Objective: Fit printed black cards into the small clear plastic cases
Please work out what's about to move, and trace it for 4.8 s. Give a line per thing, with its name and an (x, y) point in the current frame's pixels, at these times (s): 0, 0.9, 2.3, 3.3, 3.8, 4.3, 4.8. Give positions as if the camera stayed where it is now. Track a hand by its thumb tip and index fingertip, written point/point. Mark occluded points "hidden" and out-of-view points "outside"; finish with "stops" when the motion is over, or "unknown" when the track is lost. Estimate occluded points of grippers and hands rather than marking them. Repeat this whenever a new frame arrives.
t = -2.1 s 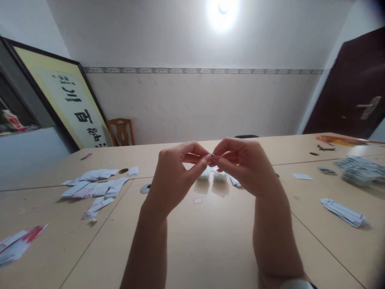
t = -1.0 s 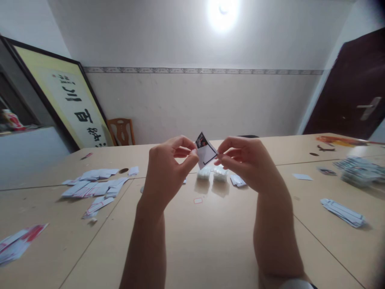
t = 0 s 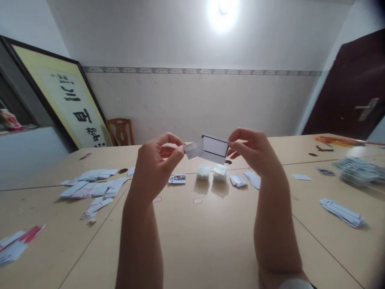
printed black sticker card: (194, 149) (196, 152) (195, 150) (199, 151) (203, 150) (209, 145) (215, 154)
white backing paper with black border: (214, 149) (233, 146) (236, 180) (240, 179) stops
left hand: (185, 149)/(185, 151) (184, 151)/(183, 155) (189, 152)/(188, 153) (192, 152)/(191, 154) (199, 151)/(198, 153) (207, 153)/(209, 156) (213, 154)/(217, 157)
right hand: (229, 145)/(230, 149) (243, 144)/(243, 146) (233, 173)/(236, 173) (240, 177)/(244, 179) (240, 137)/(239, 145) (215, 138)/(214, 148) (208, 141)/(213, 145)

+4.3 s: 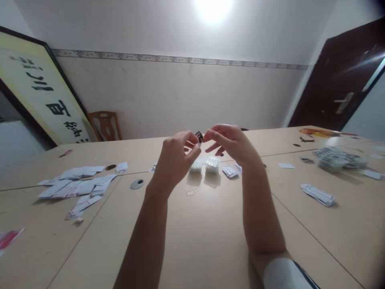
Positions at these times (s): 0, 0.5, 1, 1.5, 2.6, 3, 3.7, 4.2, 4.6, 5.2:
printed black sticker card: (199, 137) (205, 147) (206, 143) (207, 145) (205, 134) (208, 131) (191, 143) (191, 147) (192, 138) (207, 114)
small clear plastic case: (196, 164) (196, 164) (196, 164) (196, 164) (196, 164) (196, 164) (196, 164) (194, 163) (193, 159) (185, 136)
left hand: (197, 145)/(200, 149) (203, 146)/(207, 149) (200, 145)/(196, 147) (201, 147)/(199, 153) (198, 143)/(196, 140) (191, 139)/(188, 135) (186, 138)/(184, 133) (188, 138)/(185, 133) (187, 138)/(185, 134) (203, 148)/(187, 138)
right hand: (205, 130)/(204, 140) (199, 133)/(203, 137) (203, 141)/(203, 139) (201, 142)/(204, 139) (203, 132)/(208, 136) (205, 128)/(211, 133) (196, 171)/(195, 145) (197, 170)/(195, 148) (193, 164)/(196, 140) (191, 138)/(211, 118)

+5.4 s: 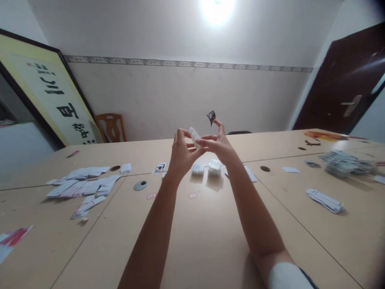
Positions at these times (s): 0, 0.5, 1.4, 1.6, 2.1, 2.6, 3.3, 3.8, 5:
printed black sticker card: (211, 117) (210, 120) (203, 130) (209, 116) (209, 107) (219, 100) (222, 102) (213, 108) (219, 114)
small clear plastic case: (195, 137) (198, 141) (195, 149) (193, 135) hidden hidden (204, 141) hidden hidden
left hand: (210, 147)/(191, 139) (194, 151)/(186, 137) (186, 143)/(173, 129) (189, 152)/(179, 133) (202, 147)/(190, 140) (210, 154)/(196, 143) (194, 134)/(195, 135) (199, 138)/(198, 142) (200, 147)/(207, 138)
right hand: (196, 141)/(214, 121) (194, 150)/(213, 124) (192, 155)/(207, 132) (196, 142)/(213, 119) (193, 143)/(212, 111) (202, 148)/(221, 103) (214, 142)/(225, 104) (211, 142)/(215, 109) (203, 133)/(221, 115)

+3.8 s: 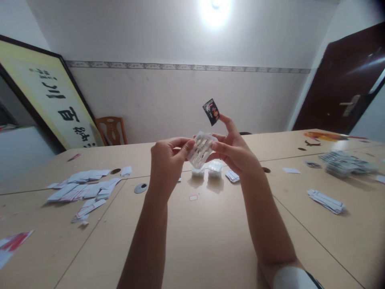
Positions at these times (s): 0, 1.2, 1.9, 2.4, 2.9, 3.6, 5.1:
left hand: (197, 141)/(197, 144) (199, 149)/(206, 140) (200, 146)/(203, 137) (189, 139)/(187, 133) (166, 143)/(165, 126) (174, 149)/(173, 131) (181, 146)/(176, 130)
right hand: (209, 145)/(213, 112) (202, 136)/(219, 117) (204, 136)/(218, 115) (212, 132)/(212, 117) (212, 133)/(214, 117) (210, 134)/(214, 118) (206, 137)/(211, 119)

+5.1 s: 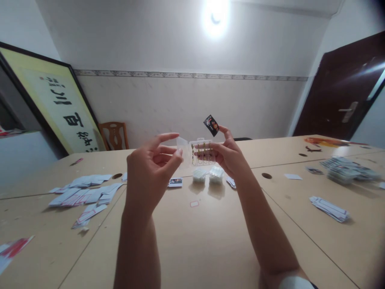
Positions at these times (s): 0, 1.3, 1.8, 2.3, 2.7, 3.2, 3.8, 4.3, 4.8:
printed black sticker card: (211, 125) (215, 127) (213, 126) (213, 127) (213, 127) (215, 119) (213, 120) (231, 135) (208, 152)
left hand: (184, 153)/(179, 137) (199, 155)/(196, 139) (196, 154)/(193, 139) (195, 153)/(193, 138) (208, 152)/(205, 146) (192, 147)/(187, 138) (200, 155)/(193, 144) (201, 155)/(193, 144) (207, 162)/(196, 149)
right hand: (208, 143)/(213, 126) (206, 145)/(217, 128) (206, 146)/(215, 126) (211, 139)/(213, 127) (207, 141)/(216, 128) (206, 144)/(217, 123) (205, 145)/(214, 123) (230, 135)/(236, 137) (208, 152)/(212, 155)

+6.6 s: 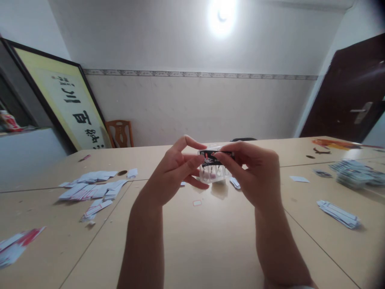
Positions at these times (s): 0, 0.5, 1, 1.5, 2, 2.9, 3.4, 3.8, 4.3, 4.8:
small clear plastic case: (212, 165) (213, 165) (212, 165) (212, 165) (212, 164) (210, 161) (210, 160) (209, 159) stops
left hand: (209, 157)/(205, 154) (210, 156)/(205, 153) (209, 156)/(204, 154) (207, 153)/(203, 153) (215, 169)/(204, 152) (207, 153)/(199, 151) (207, 153)/(198, 150) (207, 151)/(199, 149) (207, 149)/(198, 148) (206, 147)/(196, 147)
right hand: (216, 154)/(219, 160) (217, 155)/(220, 160) (216, 155)/(218, 161) (215, 155)/(218, 160) (216, 155)/(219, 161) (216, 153)/(217, 160) (214, 153)/(215, 161) (212, 154)/(213, 159) (210, 154)/(209, 160) (209, 152)/(208, 157)

